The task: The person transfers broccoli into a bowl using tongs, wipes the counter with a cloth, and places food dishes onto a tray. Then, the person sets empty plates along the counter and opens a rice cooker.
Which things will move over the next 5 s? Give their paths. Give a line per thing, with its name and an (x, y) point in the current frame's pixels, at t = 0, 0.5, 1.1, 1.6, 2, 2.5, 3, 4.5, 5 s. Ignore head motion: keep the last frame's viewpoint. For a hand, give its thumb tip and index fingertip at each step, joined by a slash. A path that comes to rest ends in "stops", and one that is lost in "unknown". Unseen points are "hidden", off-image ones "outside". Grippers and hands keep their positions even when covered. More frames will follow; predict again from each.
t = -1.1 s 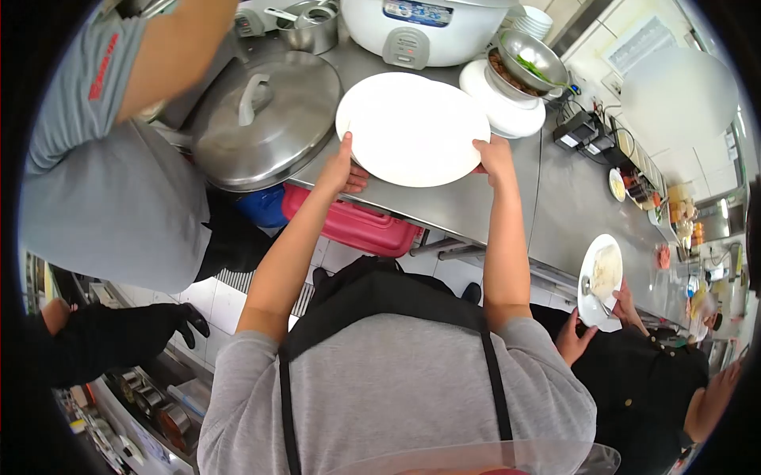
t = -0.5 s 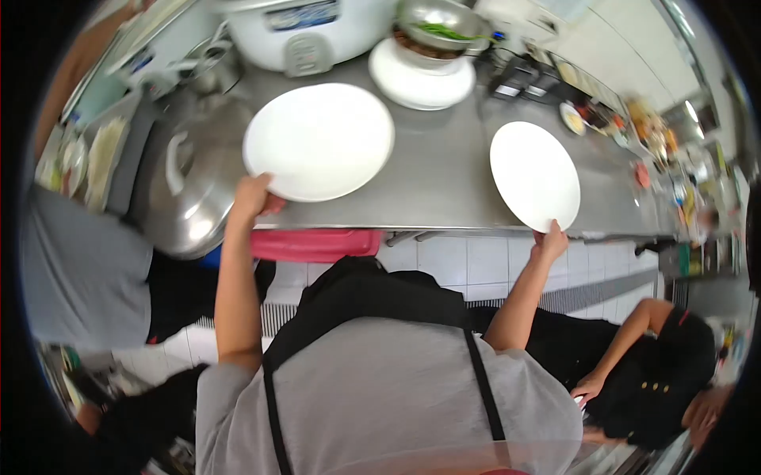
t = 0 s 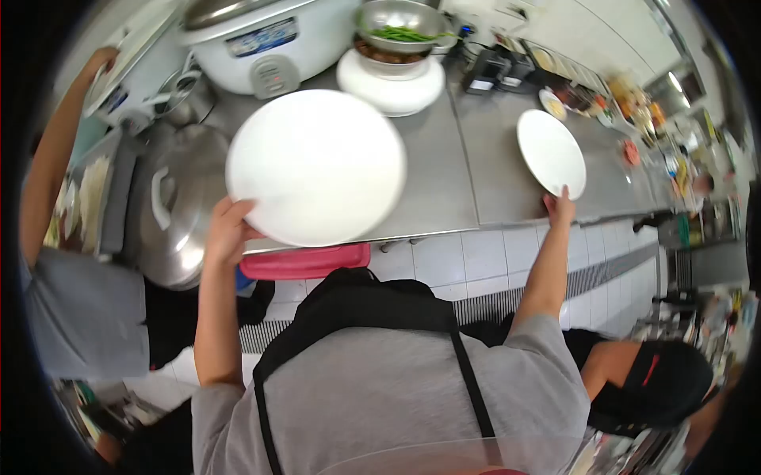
white round plate: (315, 167) (457, 173) (448, 150) stops
steel rice cooker lid: (232, 7) (232, 7) (232, 7) (232, 7) outside outside outside outside (564, 39)
left hand: (254, 197)/(265, 190) (410, 184)/(418, 175) (346, 194)/(361, 190) (160, 295)/(167, 281) (129, 305)/(134, 294) (115, 289)/(121, 280) (118, 264)/(122, 256) (127, 283)/(133, 272) (159, 222)/(170, 211)
right hand: (568, 184)/(558, 189) (566, 197)/(584, 195) (522, 121)/(518, 117) outside outside outside outside outside outside/(637, 15)

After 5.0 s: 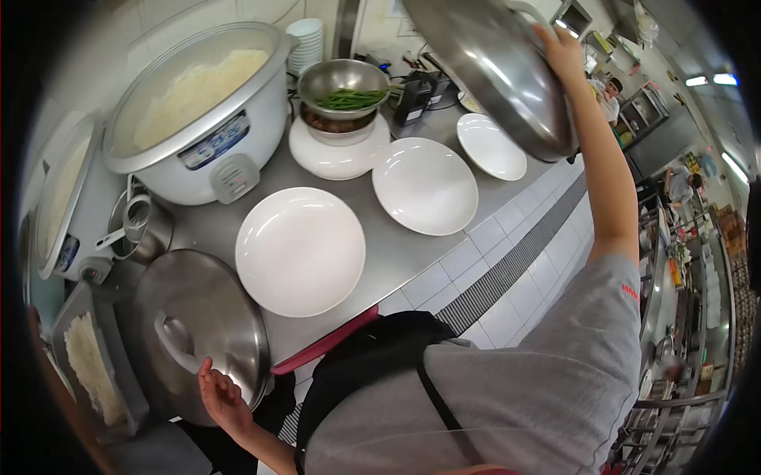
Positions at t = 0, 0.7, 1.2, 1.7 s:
steel rice cooker lid: (497, 69) (541, 144) (527, 129) (551, 134)
left hand: (206, 373)/(208, 356) (402, 261)/(393, 251) (452, 279)/(442, 270) (456, 256)/(447, 247)
right hand: (536, 21)/(549, 23) (554, 125)/(559, 132) (535, 112)/(539, 118) (542, 111)/(543, 105)

